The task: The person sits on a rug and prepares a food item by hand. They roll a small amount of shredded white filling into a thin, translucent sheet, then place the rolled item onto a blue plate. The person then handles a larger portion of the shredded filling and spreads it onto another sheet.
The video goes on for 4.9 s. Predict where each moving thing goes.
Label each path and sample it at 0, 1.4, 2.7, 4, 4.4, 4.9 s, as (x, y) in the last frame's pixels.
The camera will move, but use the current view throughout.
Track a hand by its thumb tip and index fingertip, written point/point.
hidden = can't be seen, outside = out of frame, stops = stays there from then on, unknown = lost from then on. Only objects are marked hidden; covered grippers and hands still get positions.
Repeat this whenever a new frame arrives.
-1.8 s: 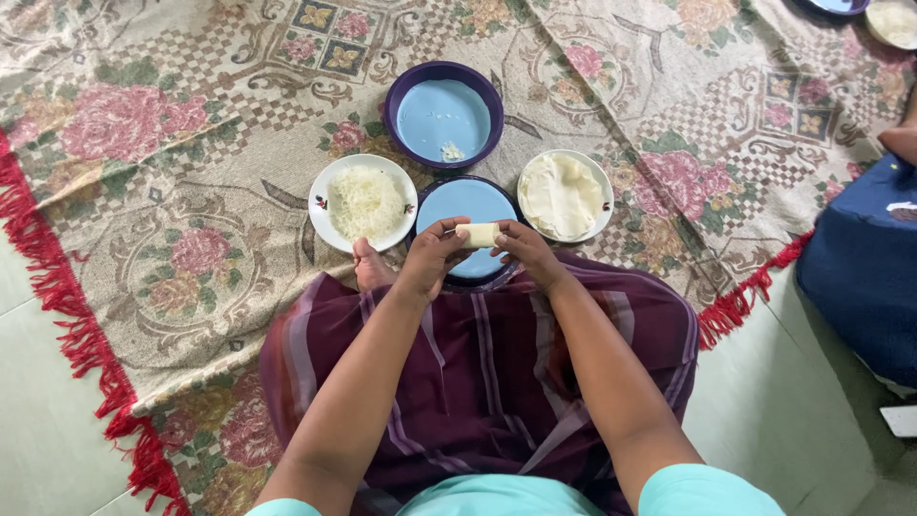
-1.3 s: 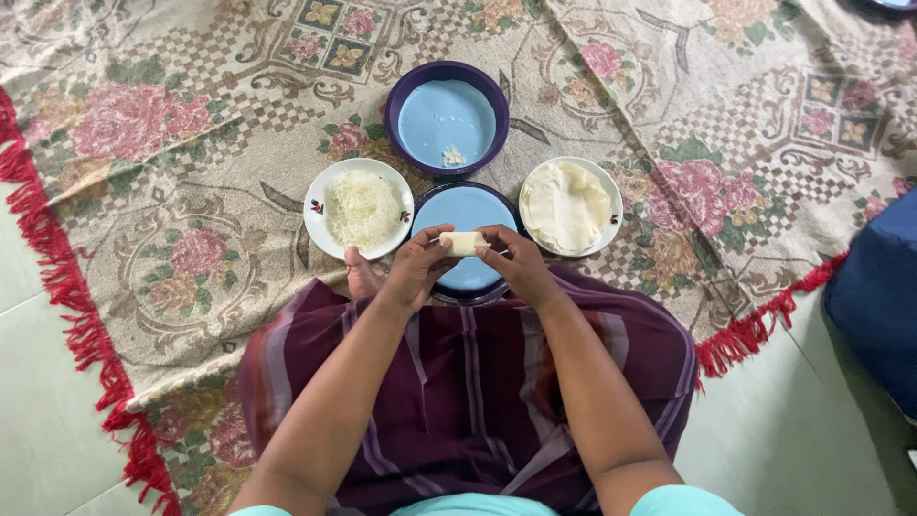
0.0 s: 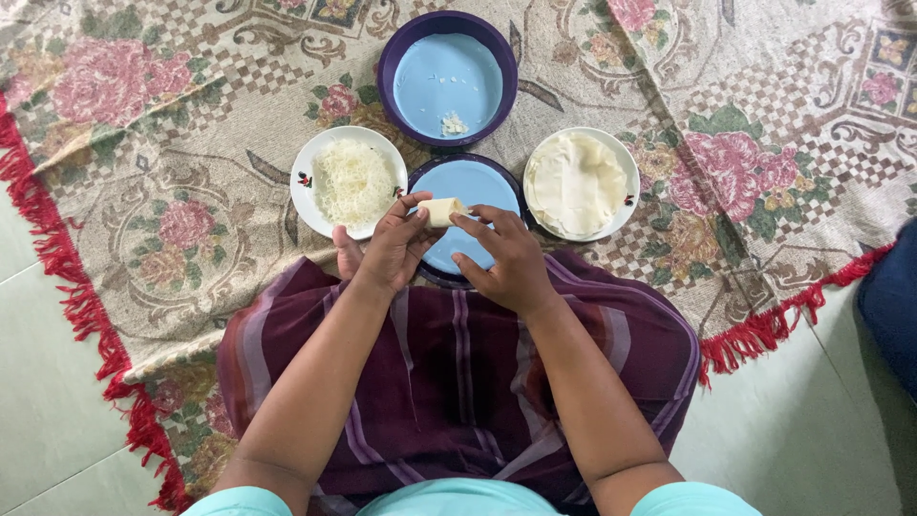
small white spring roll: (443, 212) (439, 211) (470, 228) (498, 235) (498, 233) (490, 235)
left hand: (424, 209)/(428, 196) (423, 208)/(429, 194) (454, 227)/(455, 213) (497, 285)/(496, 240) (483, 264)/(477, 236) (477, 248)/(469, 238)
right hand: (457, 250)/(453, 217) (465, 244)/(461, 215) (467, 237)/(470, 214) (513, 230)/(500, 214) (514, 227)/(503, 207) (507, 230)/(498, 218)

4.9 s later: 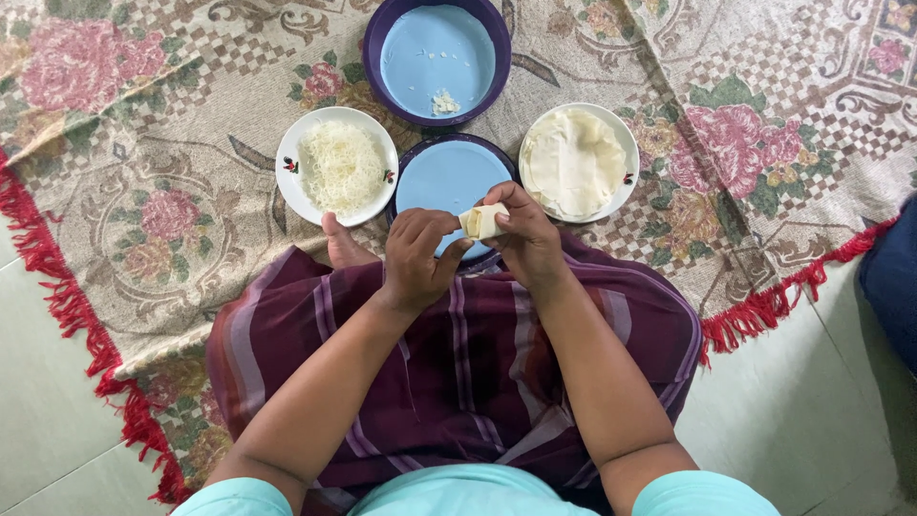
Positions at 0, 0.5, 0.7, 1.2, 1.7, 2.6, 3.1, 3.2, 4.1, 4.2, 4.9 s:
small white spring roll: (483, 221) (482, 219) (489, 206) (466, 216) (458, 212) (459, 215) (456, 222) (454, 223) (433, 152) (432, 133) (440, 96)
left hand: (469, 235)/(460, 225) (461, 222)/(458, 216) (466, 221)/(464, 200) (453, 209)/(455, 202) (445, 204)/(447, 197) (447, 205)/(449, 203) (440, 216)/(440, 209) (437, 215)/(437, 207) (417, 146)/(416, 140) (419, 128)/(417, 121) (424, 97)/(424, 78)
right hand: (500, 215)/(491, 202) (494, 212)/(492, 201) (496, 205)/(497, 194) (467, 218)/(470, 196) (470, 215)/(473, 192) (468, 215)/(469, 198) (464, 223)/(465, 205) (462, 225)/(463, 207) (438, 159)/(443, 138) (441, 134)/(442, 116) (458, 96)/(455, 84)

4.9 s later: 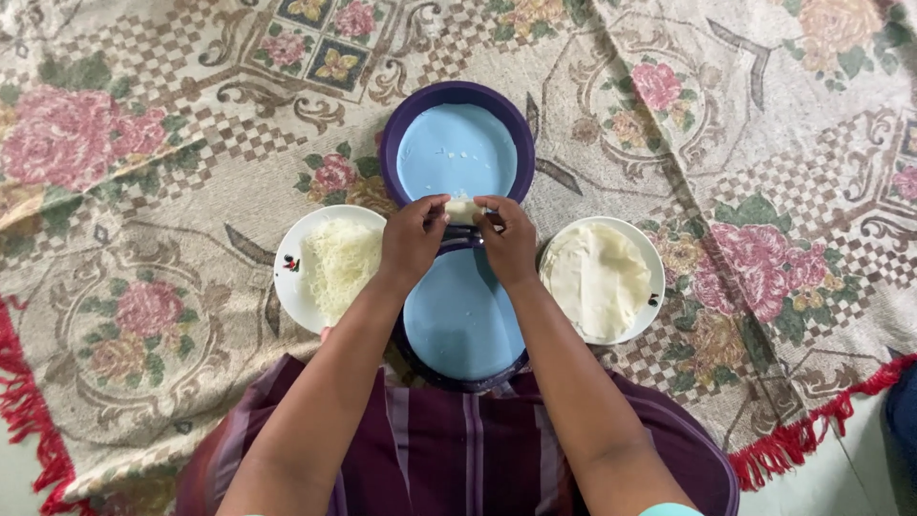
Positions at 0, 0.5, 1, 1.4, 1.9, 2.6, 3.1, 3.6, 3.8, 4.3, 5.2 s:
left hand: (444, 214)/(446, 193) (440, 218)/(446, 206) (444, 225)/(448, 214) (452, 230)/(444, 208) (448, 248)/(446, 213) (450, 249)/(450, 213) stops
right hand: (480, 212)/(478, 200) (475, 216)/(471, 203) (472, 221)/(471, 209) (471, 227)/(470, 209) (466, 254)/(470, 214) stops

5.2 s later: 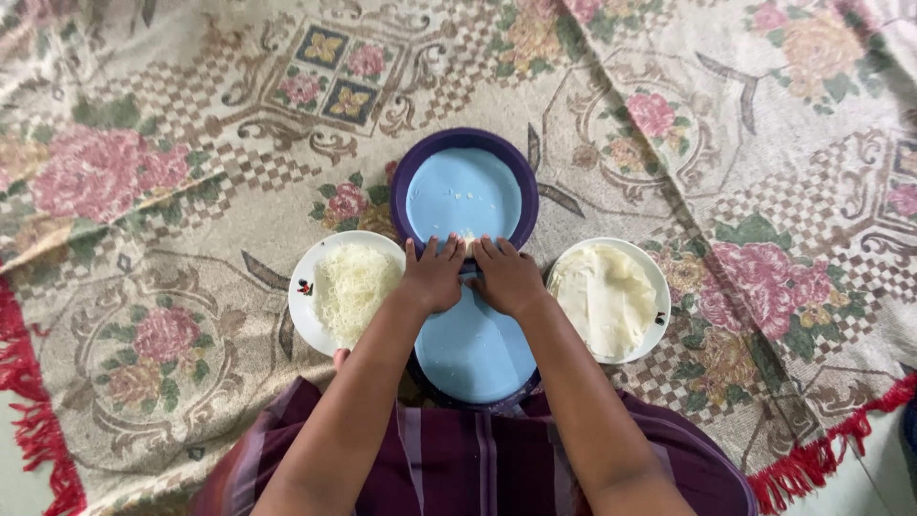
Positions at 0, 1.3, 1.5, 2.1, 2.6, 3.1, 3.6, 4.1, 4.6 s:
left hand: (456, 275)/(461, 244) (434, 396)/(406, 328) (429, 384)/(399, 320) (428, 393)/(395, 322) (417, 401)/(385, 326) (416, 392)/(382, 312) (343, 286)/(325, 267) (327, 277)/(326, 284) (328, 305)/(316, 279)
right hand: (470, 279)/(477, 245) (502, 388)/(543, 323) (503, 382)/(540, 317) (499, 383)/(521, 320) (494, 393)/(508, 336) (485, 400)/(503, 338) (403, 341)/(418, 302) (354, 250)/(371, 239) (340, 275)/(338, 246)

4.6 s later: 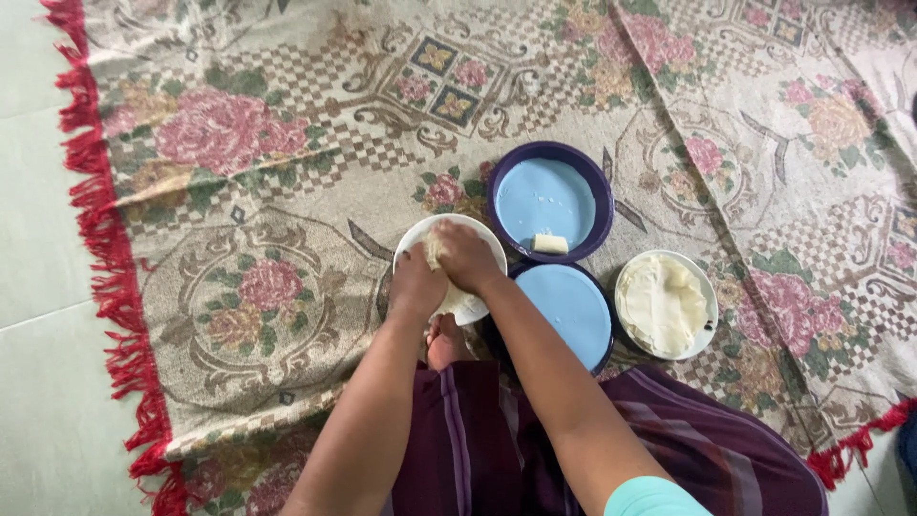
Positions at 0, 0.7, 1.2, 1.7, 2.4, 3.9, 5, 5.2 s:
clump of shredded white filling: (440, 261) (455, 267) (455, 266) (455, 268) (450, 260) (458, 268) stops
left hand: (438, 274)/(423, 252) (450, 289)/(442, 269) (460, 284)/(446, 276) (453, 255)/(434, 251) (464, 262)/(442, 261) (448, 284)/(446, 259) (446, 263)/(451, 248) (449, 286)/(449, 254)
right hand: (438, 253)/(434, 229) (460, 293)/(455, 247) (454, 298)/(457, 247) (450, 283)/(466, 254) (451, 285)/(463, 237) (475, 274)/(481, 265) (470, 283)/(477, 263) (479, 277)/(482, 260)

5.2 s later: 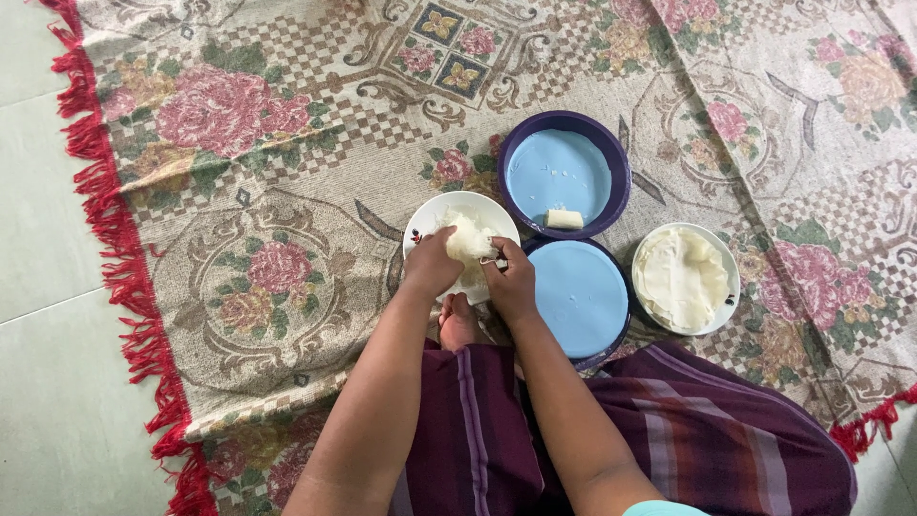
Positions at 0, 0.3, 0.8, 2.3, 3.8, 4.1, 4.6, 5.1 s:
right hand: (487, 255)/(490, 238) (480, 265)/(486, 229) (478, 262)/(477, 251) (475, 259)/(478, 243) (472, 269)/(489, 238) (483, 258)/(487, 241) (483, 269)/(496, 245) (487, 272)/(495, 223)

